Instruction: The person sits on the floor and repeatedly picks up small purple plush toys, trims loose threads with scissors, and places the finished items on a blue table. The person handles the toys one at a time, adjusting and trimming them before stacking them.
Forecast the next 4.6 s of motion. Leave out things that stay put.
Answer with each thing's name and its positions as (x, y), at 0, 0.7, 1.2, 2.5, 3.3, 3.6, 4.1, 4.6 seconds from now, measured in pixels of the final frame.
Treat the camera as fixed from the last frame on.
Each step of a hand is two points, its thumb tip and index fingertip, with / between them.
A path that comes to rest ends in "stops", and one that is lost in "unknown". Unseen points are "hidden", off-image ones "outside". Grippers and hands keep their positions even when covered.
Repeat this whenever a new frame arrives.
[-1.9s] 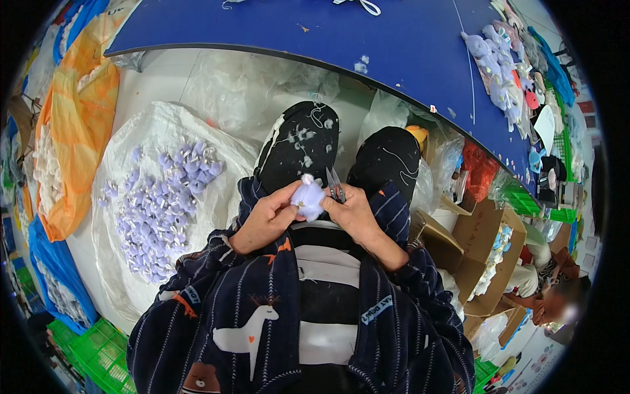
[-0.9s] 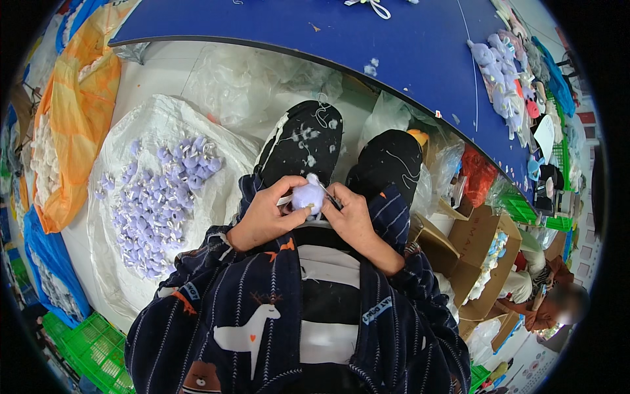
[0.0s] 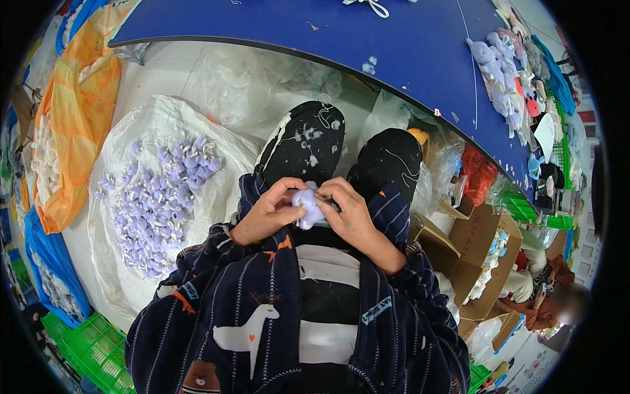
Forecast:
small purple plush toy: (307, 208) (306, 207) (299, 193) (299, 196) (301, 187) (298, 183) (303, 193) (296, 182)
metal thread snips: (324, 200) (323, 179) (314, 183) (315, 201) (311, 184) stops
left hand: (302, 213)/(306, 189) (299, 205)/(300, 190) (300, 200)/(303, 181) (303, 205)/(308, 182) (305, 194)/(306, 173) (306, 197)/(301, 162) (309, 195)/(306, 174) (299, 194)/(294, 160)
right hand: (320, 205)/(320, 193) (310, 188)/(308, 184) (319, 187)/(313, 182) (320, 208)/(324, 200) (313, 188)/(316, 186) (311, 183)/(314, 181) (312, 187)/(319, 189) (311, 186)/(316, 183)

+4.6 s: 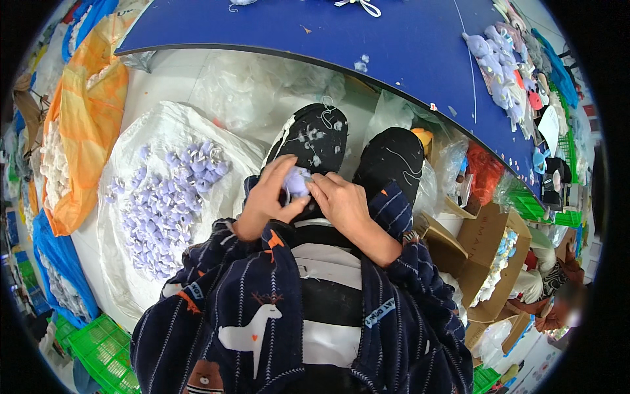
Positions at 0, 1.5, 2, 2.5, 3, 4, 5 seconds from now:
small purple plush toy: (296, 182) (287, 194) (292, 188) (298, 173) (302, 166) (299, 186) (293, 180)
metal thread snips: (309, 181) (296, 200) (297, 200) (301, 190) (311, 186) (315, 187) (318, 188)
left hand: (299, 194)/(293, 160) (265, 185)/(272, 200) (287, 173)/(295, 173) (289, 165)/(294, 159) (298, 167)/(293, 144) (293, 186)/(288, 182) (297, 188)/(293, 160)
right hand: (311, 186)/(317, 182) (302, 211)/(306, 197) (304, 211)/(308, 195) (309, 201)/(314, 194) (317, 195)/(323, 179) (312, 194)/(314, 175) (306, 186)/(312, 189)

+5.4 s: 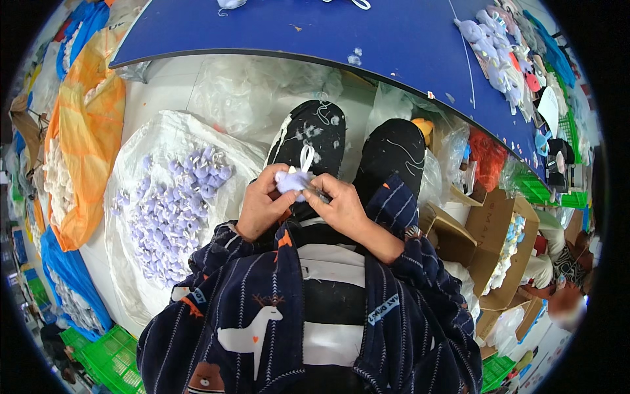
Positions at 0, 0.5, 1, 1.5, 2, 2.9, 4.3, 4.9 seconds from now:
small purple plush toy: (293, 183) (301, 173) (311, 179) (307, 173) (262, 160) hidden hidden hidden
metal thread snips: (317, 191) (341, 173) (331, 181) (344, 169) (310, 132) (359, 124) (355, 85) outside
small purple plush toy: outside outside outside outside outside (333, 143) (235, 150) hidden
left hand: (296, 195)/(290, 170) (300, 180)/(296, 163) (300, 183)/(305, 167) (305, 177)/(305, 161) (257, 170)/(252, 150) (323, 145)/(330, 118) (235, 162)/(228, 140) unknown
right hand: (307, 196)/(313, 189) (321, 177)/(325, 165) (320, 190)/(326, 169) (328, 170)/(327, 173) (308, 135)/(313, 125) (353, 127)/(343, 108) (339, 88)/(342, 73) (319, 4)/outside

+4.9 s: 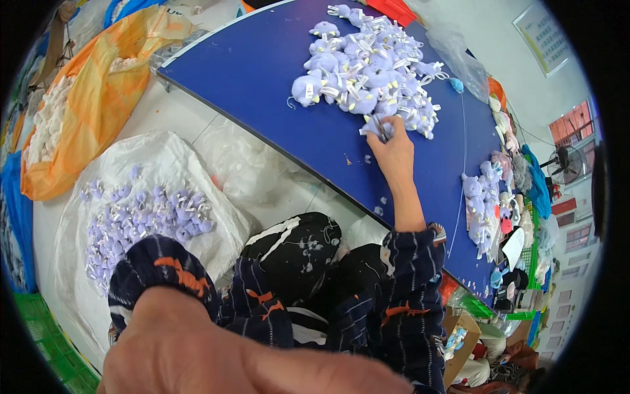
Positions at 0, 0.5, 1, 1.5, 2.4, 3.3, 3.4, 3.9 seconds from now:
metal thread snips: (381, 129) (375, 256) (350, 278) (334, 269) (339, 257) (341, 264) (345, 263) (353, 244)
small purple plush toy: (377, 126) (365, 233) (323, 268) (312, 253) (308, 263) (306, 256) (307, 256) (311, 248)
left hand: outside (314, 269)/(324, 238) (321, 277)/(327, 252) (312, 261)/(307, 240) (315, 266)/(320, 252) (311, 264)/(313, 238) (310, 262)/(314, 239) (307, 254)/(313, 233)
right hand: (369, 134)/(385, 121) (351, 256)/(374, 230) (333, 278)/(346, 257) (322, 268)/(334, 261) (323, 255)/(332, 255) (326, 262)/(325, 258) (327, 260)/(326, 258) (336, 243)/(336, 232)

